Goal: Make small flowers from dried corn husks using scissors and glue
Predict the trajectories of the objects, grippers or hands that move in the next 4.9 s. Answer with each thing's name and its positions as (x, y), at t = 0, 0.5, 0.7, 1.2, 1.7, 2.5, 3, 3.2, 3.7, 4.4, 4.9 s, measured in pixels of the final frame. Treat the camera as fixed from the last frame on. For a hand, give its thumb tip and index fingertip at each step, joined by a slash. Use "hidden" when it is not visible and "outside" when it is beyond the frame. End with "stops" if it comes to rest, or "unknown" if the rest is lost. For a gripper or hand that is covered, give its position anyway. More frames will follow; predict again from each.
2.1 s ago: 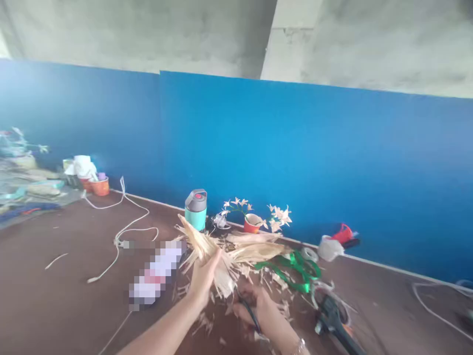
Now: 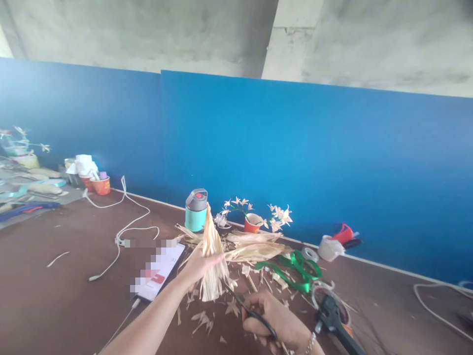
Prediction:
dried corn husk with fringed end: (211, 247) (204, 242) (201, 240) (203, 247) (201, 245) (204, 247) (207, 250) (207, 250) (203, 247) (201, 247) (199, 246)
right hand: (246, 327)/(245, 324) (245, 324)/(244, 321) (244, 320)/(243, 315) (237, 313)/(240, 311) (240, 313)/(240, 311) (237, 314)/(239, 311) (229, 307)/(235, 305) (229, 307)/(235, 306) (233, 311)/(235, 310) stops

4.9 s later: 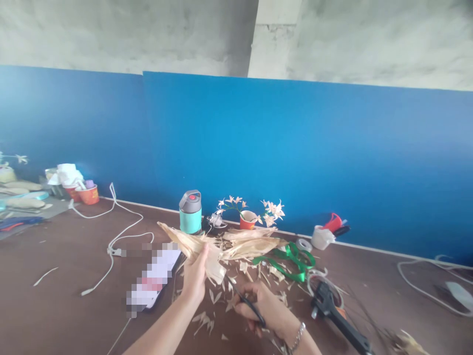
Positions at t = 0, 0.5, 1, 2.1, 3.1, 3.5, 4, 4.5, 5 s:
dried corn husk with fringed end: (196, 248) (193, 246) (197, 248) (197, 247) (200, 246) (202, 247) (202, 246) (204, 246) (206, 247)
left hand: (209, 246)/(208, 244) (207, 243)/(207, 242) (210, 247)/(210, 247) (210, 246)/(211, 247) (213, 248)/(213, 245) (214, 246)/(214, 244) (215, 247)/(215, 246) (217, 247)/(219, 247) (220, 250)/(221, 248)

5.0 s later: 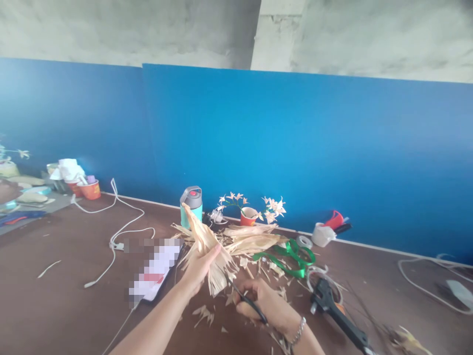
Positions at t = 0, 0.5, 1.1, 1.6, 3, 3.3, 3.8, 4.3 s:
dried corn husk with fringed end: (207, 243) (209, 243) (205, 241) (206, 242) (202, 241) (201, 242) (199, 243) (197, 244)
left hand: (220, 246)/(222, 244) (222, 248)/(224, 245) (219, 244)/(219, 242) (218, 244)/(219, 242) (215, 242)/(215, 238) (215, 242)/(214, 238) (214, 242)/(214, 241) (213, 245)/(213, 242)
right hand: (239, 309)/(237, 305) (241, 314)/(239, 309) (240, 322)/(237, 314) (241, 321)/(237, 314) (237, 309)/(235, 306) (237, 308)/(235, 305) (233, 305)/(235, 301) (231, 305)/(235, 302)

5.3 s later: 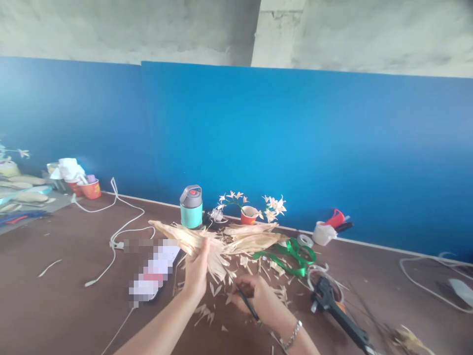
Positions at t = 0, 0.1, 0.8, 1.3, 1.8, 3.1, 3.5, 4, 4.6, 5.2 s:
dried corn husk with fringed end: (192, 243) (191, 243) (191, 242) (191, 241) (192, 240) (196, 239) (197, 239) (199, 241) (203, 240) (206, 242)
left hand: (208, 241)/(209, 240) (207, 240)/(208, 240) (206, 238)/(208, 236) (205, 237)/(205, 235) (206, 235)/(206, 234) (210, 239)/(210, 235) (210, 240)/(211, 237) (212, 242)/(213, 238) (217, 242)/(218, 240) (220, 245)/(221, 243)
right hand: (231, 304)/(234, 299) (232, 304)/(235, 299) (232, 305)/(235, 301) (233, 305)/(234, 302) (233, 308)/(235, 305) (239, 307)/(237, 303) (240, 309)/(238, 304) (238, 308)/(237, 304) (239, 311)/(237, 306) (242, 314)/(238, 309)

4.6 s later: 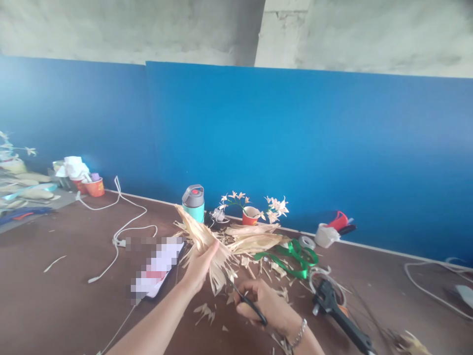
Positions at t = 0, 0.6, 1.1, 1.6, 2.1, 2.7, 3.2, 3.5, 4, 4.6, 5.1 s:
dried corn husk with fringed end: (205, 240) (208, 241) (210, 242) (210, 242) (204, 239) (205, 239) (201, 239) (202, 239) (200, 239) (197, 241) (195, 241)
left hand: (219, 242)/(220, 240) (221, 245)/(223, 243) (224, 247)/(225, 245) (225, 247)/(226, 246) (216, 239)/(216, 237) (217, 241)/(217, 239) (214, 239)/(214, 235) (214, 239)/(214, 235) (213, 240)/(213, 237) (213, 241)/(213, 240) (211, 240)/(209, 237)
right hand: (240, 311)/(239, 306) (243, 315)/(239, 310) (243, 316)/(239, 310) (243, 318)/(240, 313) (240, 320)/(238, 313) (243, 320)/(238, 313) (243, 314)/(238, 309) (242, 313)/(237, 309) (238, 313)/(234, 307) (233, 309)/(232, 306) (231, 308)/(232, 303)

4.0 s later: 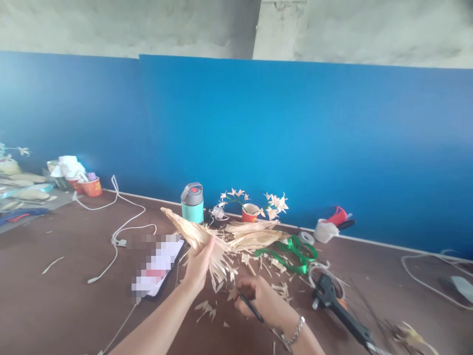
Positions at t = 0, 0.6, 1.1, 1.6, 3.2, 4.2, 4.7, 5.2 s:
dried corn husk with fringed end: (200, 238) (197, 239) (194, 240) (194, 240) (190, 239) (186, 232) (201, 233) (204, 235)
left hand: (213, 238)/(213, 235) (213, 239)/(213, 238) (211, 239)/(208, 235) (210, 239)/(209, 236) (205, 236)/(207, 239) (203, 228)/(203, 228) (214, 235)/(213, 232) (218, 238)/(217, 236)
right hand: (239, 310)/(235, 304) (234, 306)/(233, 303) (232, 304)/(233, 300) (231, 304)/(231, 300) (232, 302)/(230, 297) (241, 306)/(238, 303) stops

